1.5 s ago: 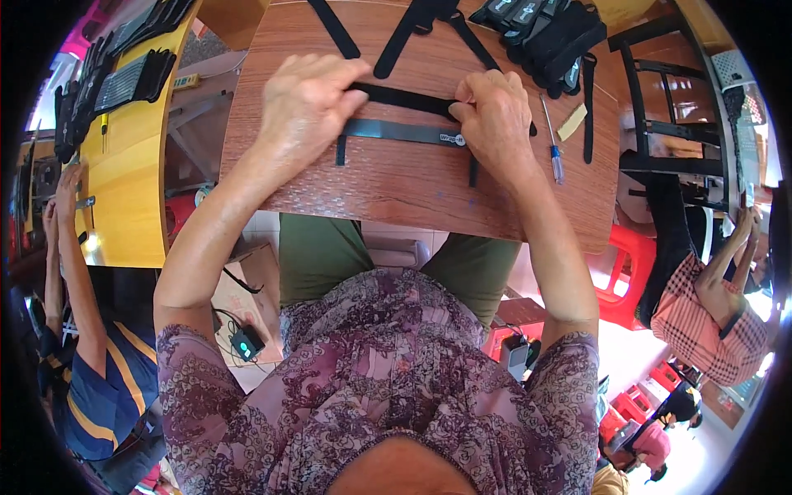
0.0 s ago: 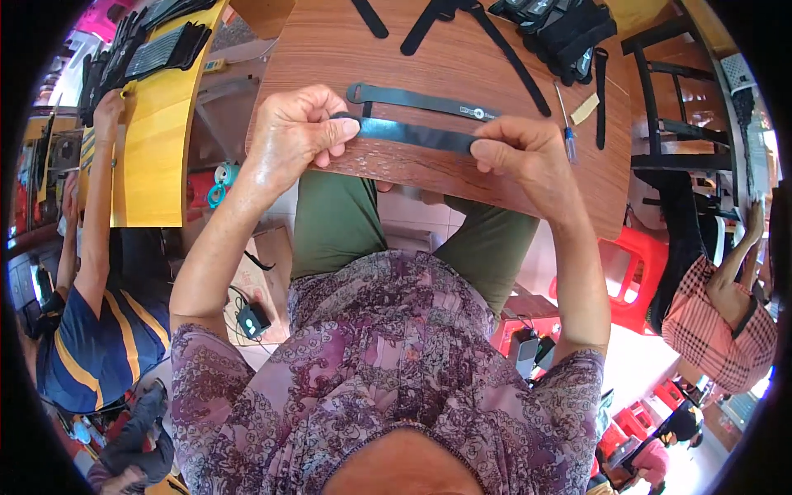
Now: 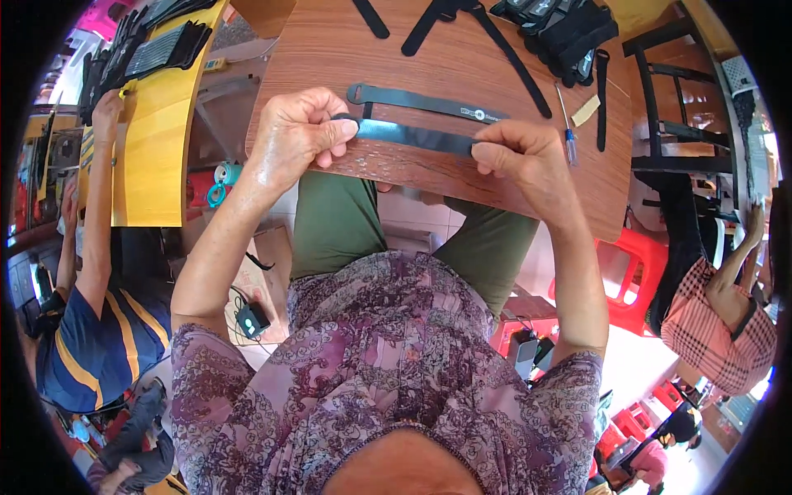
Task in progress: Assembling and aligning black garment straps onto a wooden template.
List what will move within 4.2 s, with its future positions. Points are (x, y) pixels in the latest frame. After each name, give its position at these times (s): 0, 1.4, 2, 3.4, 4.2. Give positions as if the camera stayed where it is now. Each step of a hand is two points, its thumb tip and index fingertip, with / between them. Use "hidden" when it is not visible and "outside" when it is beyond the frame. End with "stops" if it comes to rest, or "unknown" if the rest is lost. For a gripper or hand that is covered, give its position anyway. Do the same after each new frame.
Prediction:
black strap with white logo: (416, 136) (430, 119) (427, 120) (432, 118) (427, 113)
left hand: (353, 126)/(349, 125) (350, 105)/(351, 107) (360, 113)/(357, 113) (357, 122)/(342, 121) (356, 119)/(343, 119)
right hand: (480, 150)/(476, 152) (505, 134)/(502, 140) (505, 135)/(501, 138) (508, 138)/(503, 137) (467, 129)/(476, 118)

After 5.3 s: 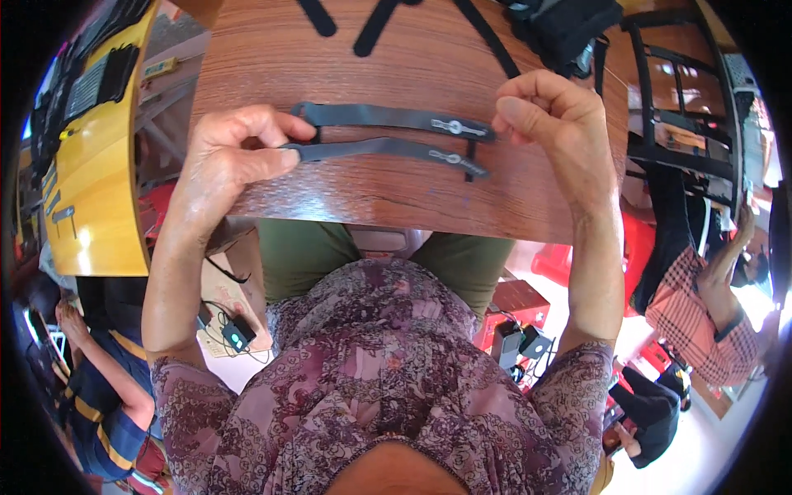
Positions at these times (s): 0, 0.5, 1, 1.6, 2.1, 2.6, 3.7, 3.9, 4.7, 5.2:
black strap with white logo: (386, 146) (386, 144) (384, 152) (403, 159) (502, 148) (609, 195) (456, 246) (459, 251) (482, 268) (449, 308)
left hand: (294, 163)/(279, 161) (283, 161)/(259, 151) (280, 194)/(255, 182) (378, 219)/(365, 203) (334, 176)/(319, 116) (322, 164)/(315, 108) (397, 189)/(389, 98) (453, 211)/(460, 125) (497, 290)/(484, 254) (439, 297)/(445, 281)
right hand: (498, 108)/(497, 107) (490, 130)/(505, 133) (493, 130)/(505, 131) (411, 205)/(446, 159) (544, 144)/(548, 130) (636, 180)/(643, 153) (502, 193)/(489, 136) (502, 195)/(490, 141) (471, 286)/(513, 202) (479, 287)/(500, 227)

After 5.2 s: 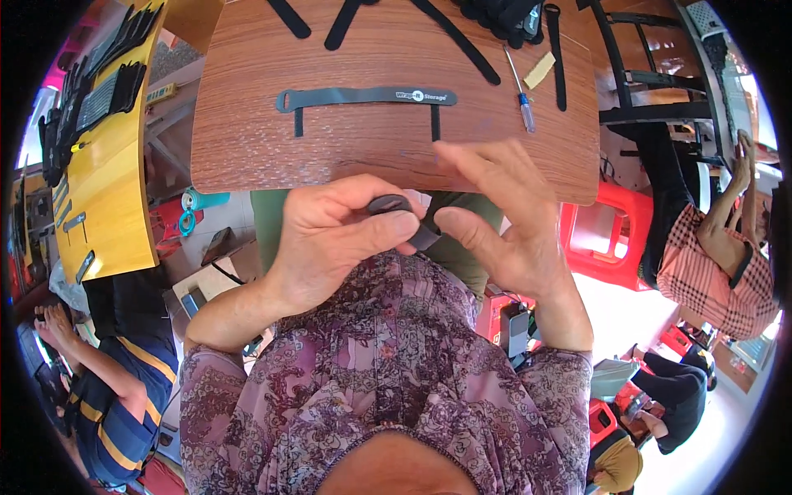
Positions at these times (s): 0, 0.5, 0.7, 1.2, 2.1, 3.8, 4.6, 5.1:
black strap with white logo: (421, 235) (380, 189) (366, 150) (361, 115) (360, 107) stops
left hand: (408, 221)/(415, 211) (315, 176)/(312, 173) (288, 148)/(287, 149) (289, 115)/(286, 120) (286, 112)/(287, 118) (285, 109)/(282, 120) stops
right hand: (449, 215)/(451, 146) (433, 201)/(431, 203) (446, 151)/(444, 154) (440, 109)/(439, 117) (442, 102)/(441, 109) stops

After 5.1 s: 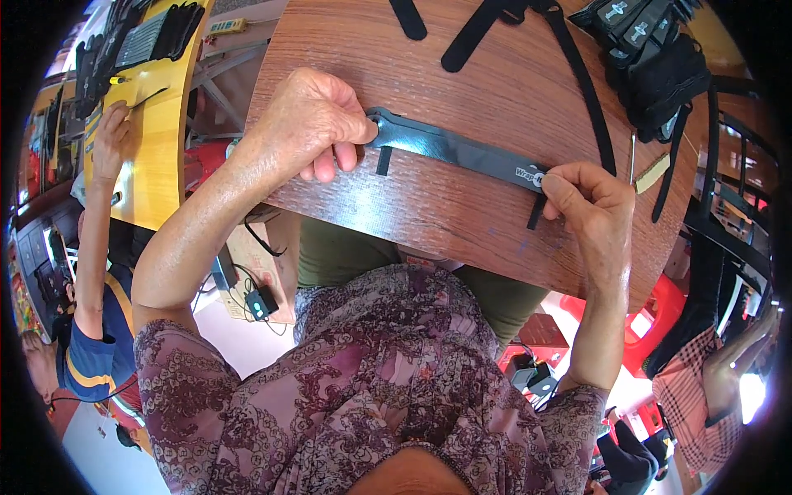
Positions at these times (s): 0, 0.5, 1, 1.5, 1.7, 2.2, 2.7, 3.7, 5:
left hand: (371, 128)/(358, 139) (370, 128)/(360, 141) (368, 122)/(357, 135) (364, 129)/(357, 143) (363, 130)/(356, 143) (364, 126)/(356, 139) (362, 132)/(356, 145) (362, 130)/(351, 143) (359, 123)/(340, 108)

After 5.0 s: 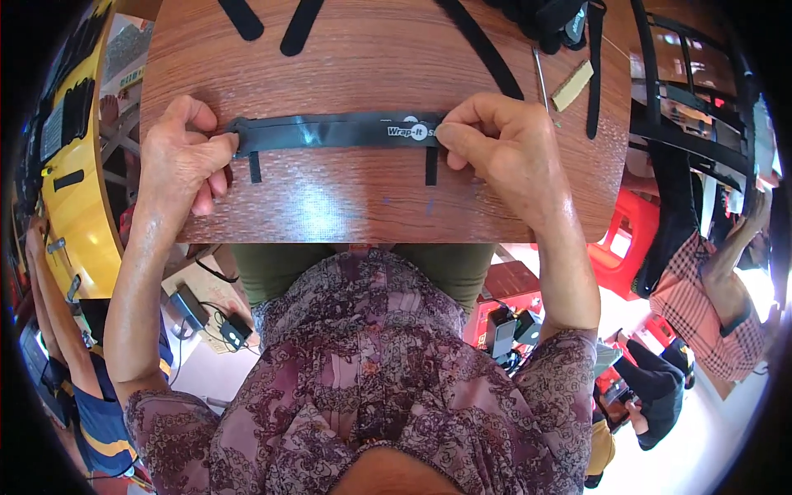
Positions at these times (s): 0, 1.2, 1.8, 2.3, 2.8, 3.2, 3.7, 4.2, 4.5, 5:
left hand: (232, 136)/(213, 128) (232, 137)/(213, 129) (230, 138)/(212, 128) (230, 136)/(211, 130) (229, 136)/(211, 127) (229, 137)/(211, 128) (228, 136)/(211, 127) (203, 152)/(191, 130) (295, 226)/(266, 124) (270, 105)/(255, 67)
right hand: (452, 131)/(452, 135) (455, 130)/(460, 135) (461, 130)/(463, 133) (459, 128)/(468, 134) (465, 129)/(470, 140) (463, 130)/(469, 134) (468, 128)/(473, 131) (472, 157)/(491, 132) (344, 218)/(357, 119) (438, 155)/(460, 110)

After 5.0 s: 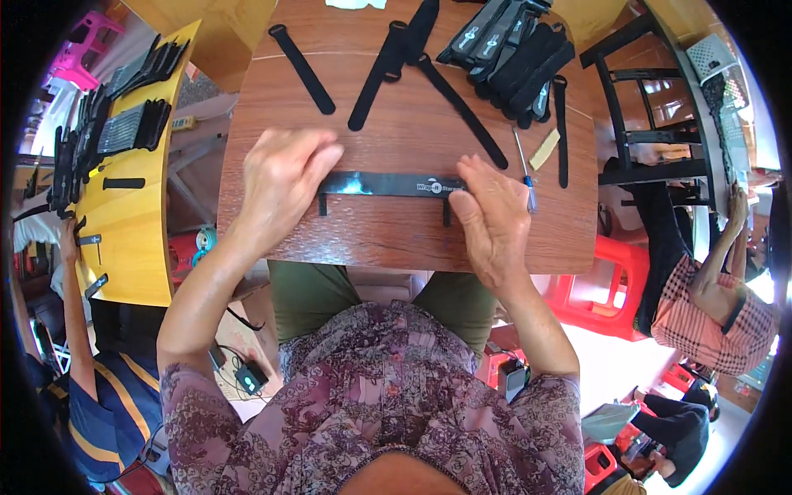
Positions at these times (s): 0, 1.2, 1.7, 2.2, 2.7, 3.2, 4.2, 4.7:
black strap with white logo: (465, 110) (459, 95) (480, 137) (521, 117) (493, 182) (395, 240) (367, 220) (371, 205)
black strap with loop end: (375, 78) (375, 78) (447, 105) (421, 121) (416, 128) stops
black strap with loop end: (416, 32) (416, 32) (407, 50) (395, 34) (411, 78) stops
left hand: (342, 159)/(332, 132) (376, 70)/(371, 74) (406, 97)/(427, 62) (415, 74)/(421, 56) (437, 101)/(436, 106) (329, 225)/(318, 226) (302, 213)/(302, 212) (303, 194)/(303, 203)
right hand: (451, 200)/(464, 170) (472, 124)/(478, 123) (493, 152)/(495, 152) (547, 154)/(537, 157) (518, 187)/(505, 190) (470, 241)/(464, 239) (460, 219)/(455, 220) (460, 215)/(454, 216)

